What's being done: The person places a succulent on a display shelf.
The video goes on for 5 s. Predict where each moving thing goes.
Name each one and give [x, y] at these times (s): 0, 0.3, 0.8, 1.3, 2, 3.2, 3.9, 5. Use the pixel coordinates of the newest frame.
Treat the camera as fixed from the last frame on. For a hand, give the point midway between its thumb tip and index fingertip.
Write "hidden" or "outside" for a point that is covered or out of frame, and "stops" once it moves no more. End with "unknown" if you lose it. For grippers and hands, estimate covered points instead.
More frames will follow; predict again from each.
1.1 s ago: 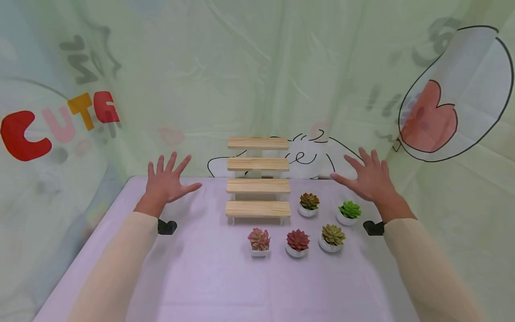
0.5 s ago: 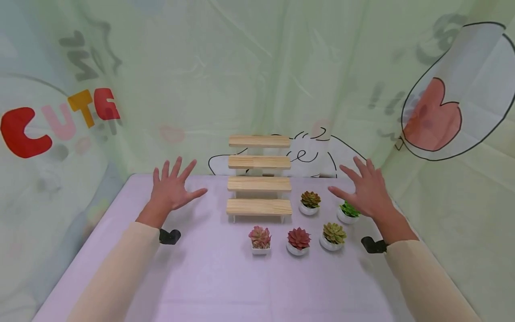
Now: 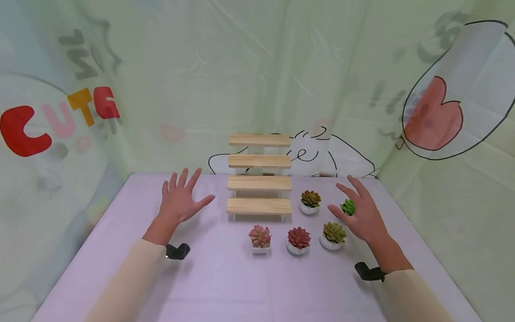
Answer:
yellow-green succulent in round white pot: [333, 236] [333, 236] [333, 236] [333, 236] [334, 235] [330, 229] [317, 209] [283, 177]
left hand: [219, 183] [224, 189] [237, 196] [244, 200] stops
right hand: [345, 196] [344, 208] [342, 219] [341, 226] [341, 231] [339, 225] [327, 207] [293, 177]

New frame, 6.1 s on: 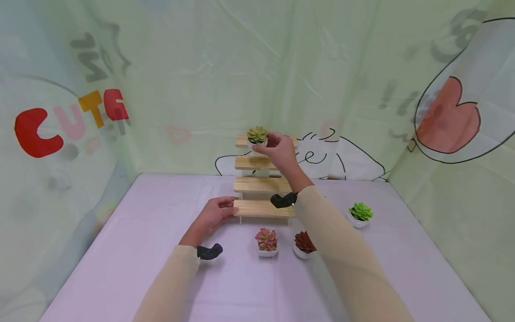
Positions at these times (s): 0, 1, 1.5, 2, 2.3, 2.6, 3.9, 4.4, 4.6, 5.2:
yellow-green succulent in round white pot: [257, 140] [252, 131] stops
right hand: [268, 140] [264, 131] [267, 134] [285, 146] [296, 153] [308, 162] [375, 206] [372, 212] stops

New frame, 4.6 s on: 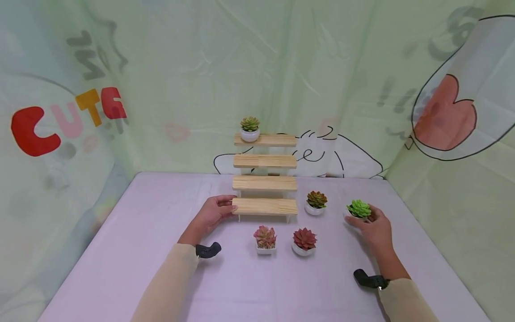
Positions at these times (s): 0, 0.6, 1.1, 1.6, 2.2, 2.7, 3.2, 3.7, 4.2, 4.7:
bright green succulent in round white pot: [358, 212] [358, 212] [358, 212] [357, 212] [346, 209] [329, 198] [313, 187] [301, 171] [293, 154] [286, 140]
right hand: [369, 210] [369, 211] [369, 211] [367, 211] [356, 208] [339, 198] [323, 186] [312, 171] [303, 154] [297, 140]

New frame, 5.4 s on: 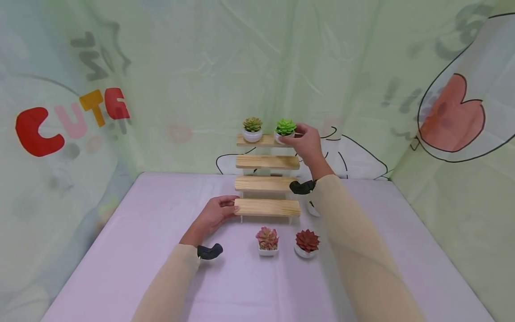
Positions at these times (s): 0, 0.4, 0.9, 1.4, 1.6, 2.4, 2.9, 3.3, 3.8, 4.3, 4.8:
right hand: [296, 132] [295, 130] [295, 131] [295, 134] [296, 133] [308, 144] [312, 164] [315, 182] [317, 206] [314, 228] [312, 237]

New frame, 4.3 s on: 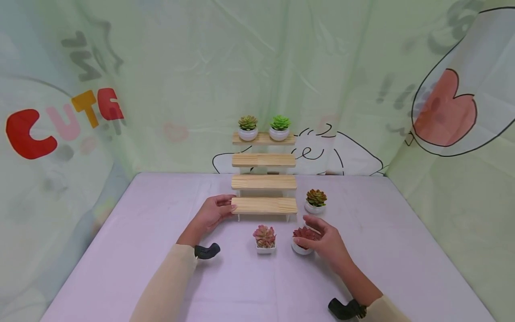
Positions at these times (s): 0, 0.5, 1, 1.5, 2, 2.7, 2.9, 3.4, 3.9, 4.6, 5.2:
dark red succulent in round white pot: [303, 241] [304, 239] [305, 240] [304, 241] [304, 235] [295, 211] [290, 204] [279, 188] [267, 173] [257, 156] [251, 154]
right hand: [311, 225] [309, 234] [310, 238] [310, 238] [311, 231] [304, 209] [299, 202] [288, 187] [276, 172] [266, 156] [261, 153]

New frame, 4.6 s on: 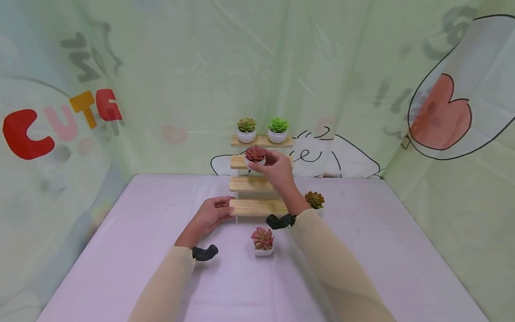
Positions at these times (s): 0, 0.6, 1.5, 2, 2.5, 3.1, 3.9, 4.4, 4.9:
right hand: [264, 158] [259, 155] [259, 153] [279, 160] [300, 175] [322, 191] [326, 201] stops

